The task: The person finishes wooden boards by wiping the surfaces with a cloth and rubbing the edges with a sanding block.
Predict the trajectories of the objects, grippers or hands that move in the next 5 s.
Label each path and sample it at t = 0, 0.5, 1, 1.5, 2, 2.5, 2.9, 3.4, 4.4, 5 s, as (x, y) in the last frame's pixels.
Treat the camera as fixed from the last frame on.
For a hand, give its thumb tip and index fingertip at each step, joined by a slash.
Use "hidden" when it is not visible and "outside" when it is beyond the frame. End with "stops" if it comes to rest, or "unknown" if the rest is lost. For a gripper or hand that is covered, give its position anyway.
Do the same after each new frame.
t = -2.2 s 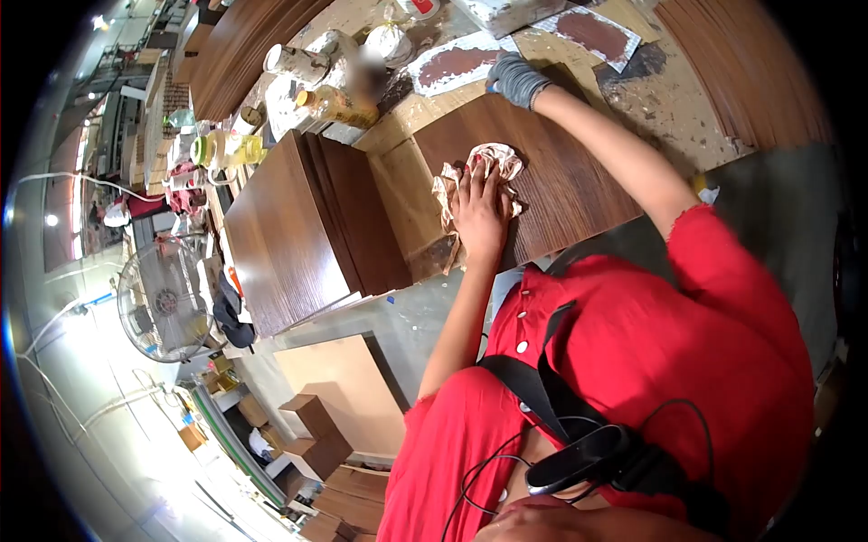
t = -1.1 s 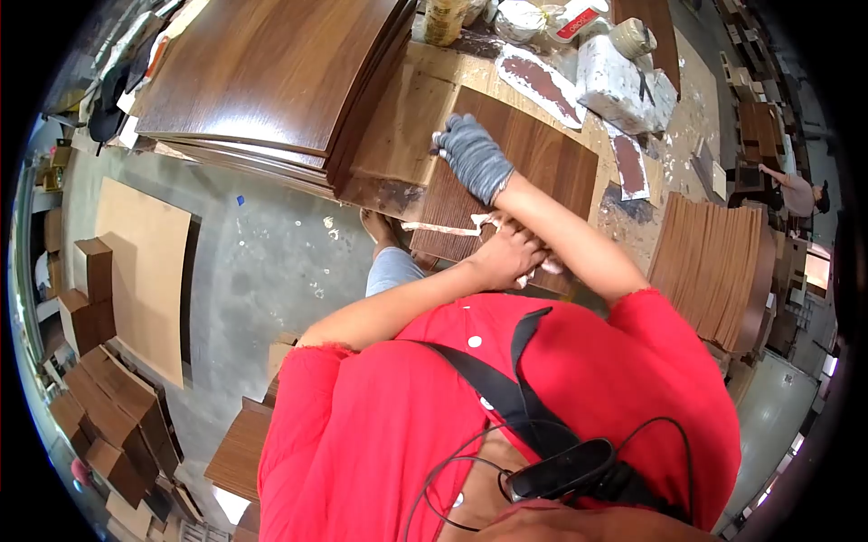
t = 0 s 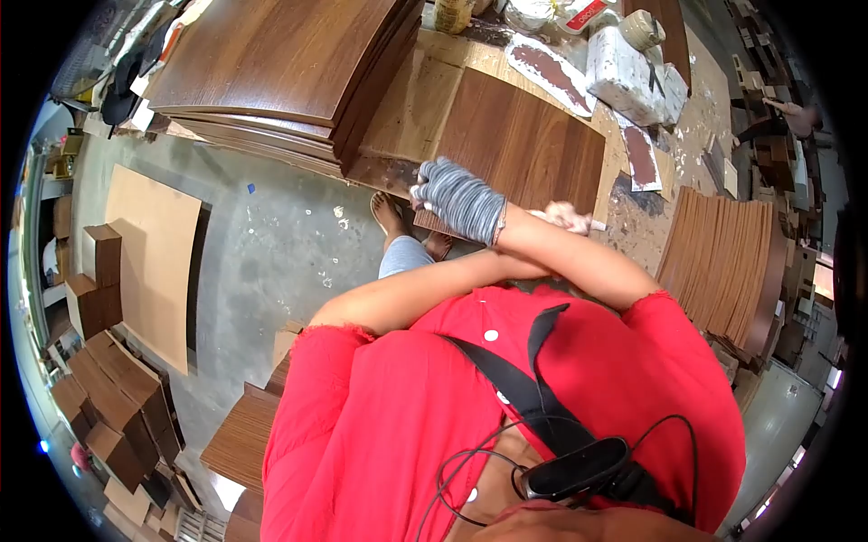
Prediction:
dark brown wooden board: (515, 159) (516, 158) (519, 159) (511, 173) (519, 166) (532, 168) (536, 165) (540, 154) (555, 172) (555, 172)
stained cream cloth rag: (562, 221) (551, 201) (549, 206) (552, 218) (546, 220) (560, 220) (563, 218) (550, 202) (548, 189) (521, 155)
small blue sanding block: (418, 190) (422, 178) (429, 162) (469, 62) (483, 64) (603, 131) (614, 136) (558, 74) stops
left hand: (562, 278)/(584, 258) (546, 267)/(577, 236) (544, 258)/(573, 242) (540, 260)/(576, 238) (537, 261)/(573, 238) (548, 259)/(581, 239) (555, 260)/(583, 240) (549, 247)/(578, 225) (520, 158)/(529, 148) (501, 140)/(504, 131)
right hand: (420, 196)/(422, 196) (420, 181)/(425, 173) (425, 163)/(433, 157) (466, 69)/(470, 57) (475, 63)/(486, 61) (598, 127)/(602, 128) (608, 132)/(616, 135) (555, 77)/(557, 76) (525, 201)/(559, 174) (490, 178)/(534, 138)

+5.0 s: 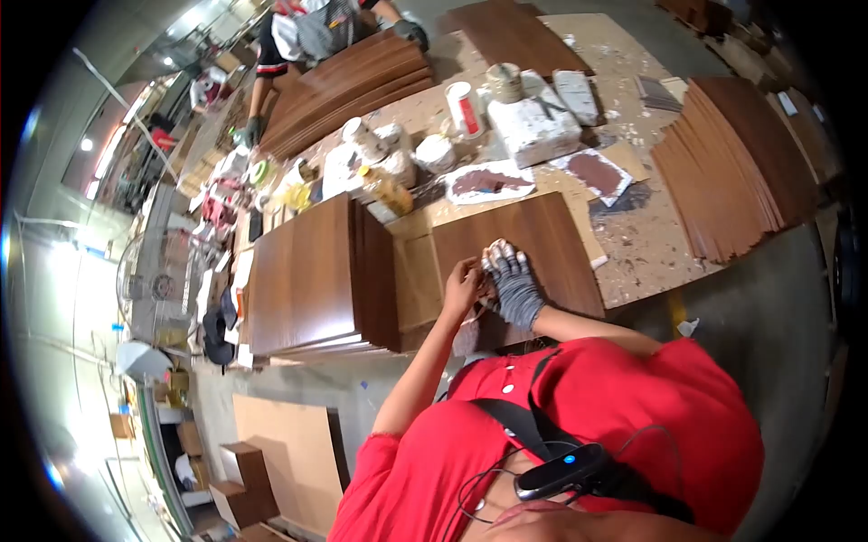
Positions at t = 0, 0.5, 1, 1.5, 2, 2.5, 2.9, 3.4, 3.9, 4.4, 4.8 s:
dark brown wooden board: (518, 264) (511, 273) (511, 263) (514, 265) (523, 266) (519, 269) (522, 255) (489, 182) (487, 206) (524, 263) (528, 266)
stained cream cloth rag: (494, 267) (492, 217) (459, 291) (463, 312) (528, 314) (600, 279) (625, 220) (589, 138) (585, 160) (586, 209) (581, 203)
left hand: (475, 268)/(476, 258) (494, 353)/(475, 298) (477, 360)/(481, 329) (419, 291)/(424, 280) (495, 344)/(493, 289) (467, 341)/(491, 304) (454, 321)/(475, 291) (413, 210)/(395, 195) (431, 220)/(416, 223) (459, 265)/(436, 255) (471, 260)/(440, 250)
right hand: (484, 298)/(489, 252) (501, 224)/(499, 204) (472, 299)/(456, 281) (471, 321)/(456, 310) (536, 332)/(528, 307) (611, 287)/(608, 269) (630, 241)/(620, 232) (580, 152)/(571, 154) (578, 175)/(569, 164) (576, 207)/(580, 213) (583, 211)/(589, 210)

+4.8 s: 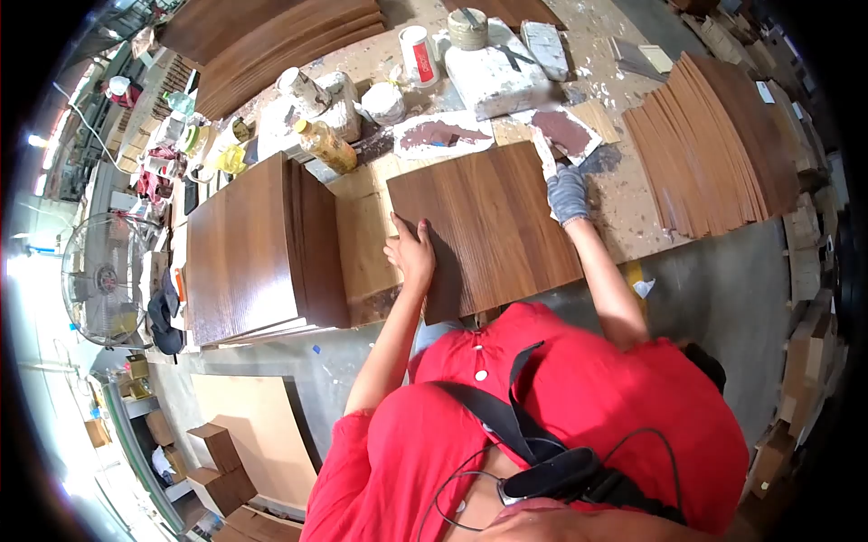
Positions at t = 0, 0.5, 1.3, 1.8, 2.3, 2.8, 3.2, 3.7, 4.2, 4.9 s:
stained cream cloth rag: (548, 163) (501, 167) (426, 258) (506, 255) (461, 294) (493, 268) (483, 258) (571, 244) (501, 265) (418, 199)
left hand: (423, 223)/(388, 213) (409, 228)/(391, 217) (362, 267)/(371, 266) (404, 261)/(397, 239) (410, 248)/(400, 232) (552, 327)/(524, 324) (505, 312)/(484, 318) (397, 256)/(403, 274) (460, 329)/(439, 255) (473, 310)/(416, 261)
right hand: (549, 171)/(556, 170) (505, 185)/(510, 179) (432, 277)/(420, 254) (511, 275)/(502, 248) (464, 308)/(440, 297) (492, 290)/(475, 265) (488, 281)/(484, 252) (587, 249)/(580, 235) (509, 276)/(501, 252) (408, 211)/(404, 188)

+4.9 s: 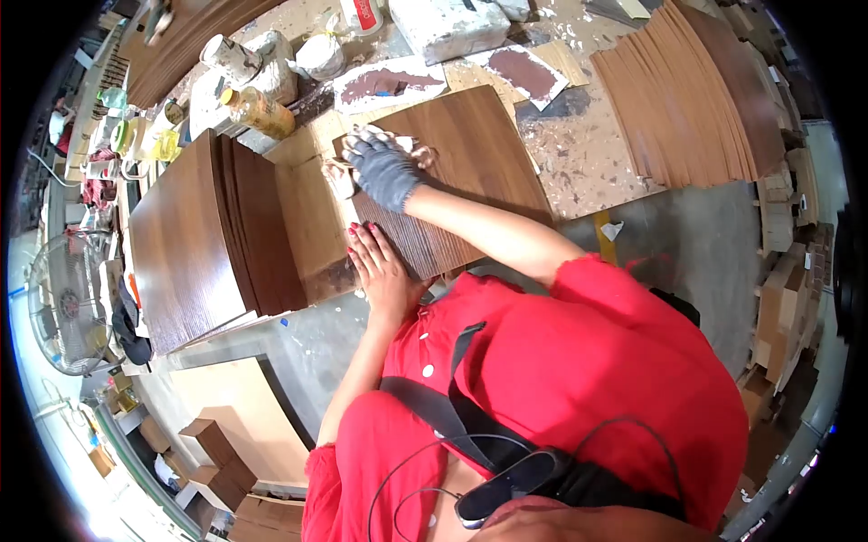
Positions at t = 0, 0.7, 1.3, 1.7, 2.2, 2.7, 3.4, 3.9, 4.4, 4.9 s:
dark brown wooden board: (448, 176) (440, 180) (439, 181) (440, 178) (446, 180) (436, 182) (433, 187) (429, 182) (442, 183) (442, 183)
stained cream cloth rag: (364, 157) (493, 86) (352, 187) (425, 216) (490, 199) (498, 182) (464, 93) (465, 88) (344, 162) (460, 230)
left hand: (436, 273)/(366, 227) (430, 281)/(373, 227) (405, 291)/(332, 244) (365, 276)/(331, 232) (389, 190)/(366, 166) (386, 192)/(369, 168) (379, 190)/(367, 164) (378, 189)/(364, 163) (316, 186)/(276, 167) (343, 233)/(325, 206)
right hand: (354, 171)/(347, 147) (507, 88)/(500, 74) (355, 200)/(334, 185) (431, 227)/(411, 202) (498, 214)/(481, 197) (508, 189)/(499, 170) (467, 100)/(463, 83) (470, 95)/(473, 78) (348, 178)/(327, 165) (472, 244)/(451, 230)

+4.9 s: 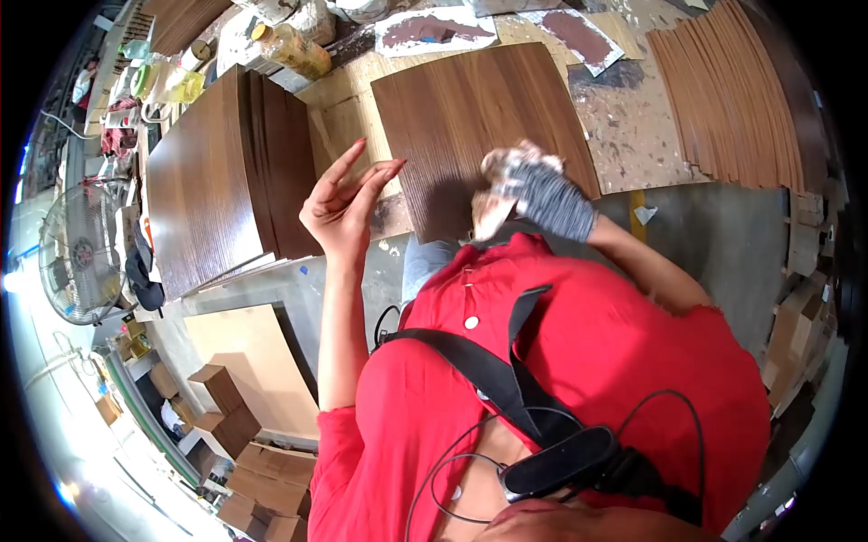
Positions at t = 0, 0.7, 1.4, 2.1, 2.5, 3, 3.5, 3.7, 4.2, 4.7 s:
stained cream cloth rag: (502, 187) (500, 192) (448, 130) (518, 93) (421, 144) (363, 207) (347, 212) stops
small blue sanding block: (434, 34) (434, 34) (434, 34) (434, 34) (434, 34) (434, 27) (399, 46) (400, 60) (373, 80) (390, 73)
left hand: (380, 171)/(363, 141) (478, 250)/(460, 255) (529, 176)/(523, 163) (481, 176)/(461, 140) (486, 232)/(462, 196) (428, 214)/(400, 176) (457, 218)/(425, 164) (429, 222)/(384, 187) (453, 148)/(440, 121) (451, 145)/(439, 119)
right hand: (514, 202)/(493, 185) (501, 224)/(483, 196) (459, 153)/(444, 131) (526, 109)/(520, 84) (422, 164)/(406, 145) (431, 41)/(429, 22) (404, 48)/(395, 48) (405, 46)/(394, 55) (361, 83)/(365, 76) (381, 72)/(385, 68)

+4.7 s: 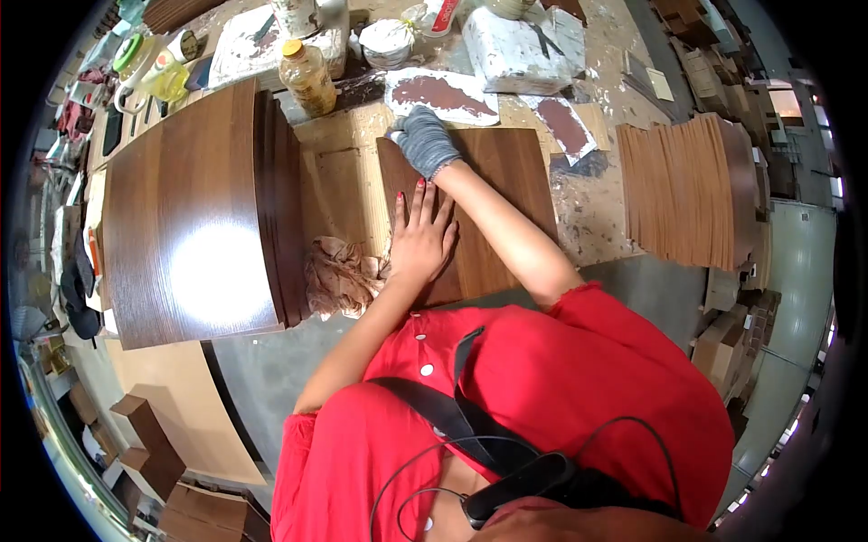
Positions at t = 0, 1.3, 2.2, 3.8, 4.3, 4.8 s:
dark brown wooden board: (468, 213) (483, 207) hidden hidden (481, 232) (479, 218)
small blue sanding block: (395, 131) (541, 137) (566, 282) (459, 315) (577, 286) (529, 198)
right hand: (393, 131)/(394, 127) (535, 135)/(541, 136) (563, 285)/(567, 276) (455, 321)/(454, 312) (572, 289)/(576, 280) (528, 198)/(521, 186)

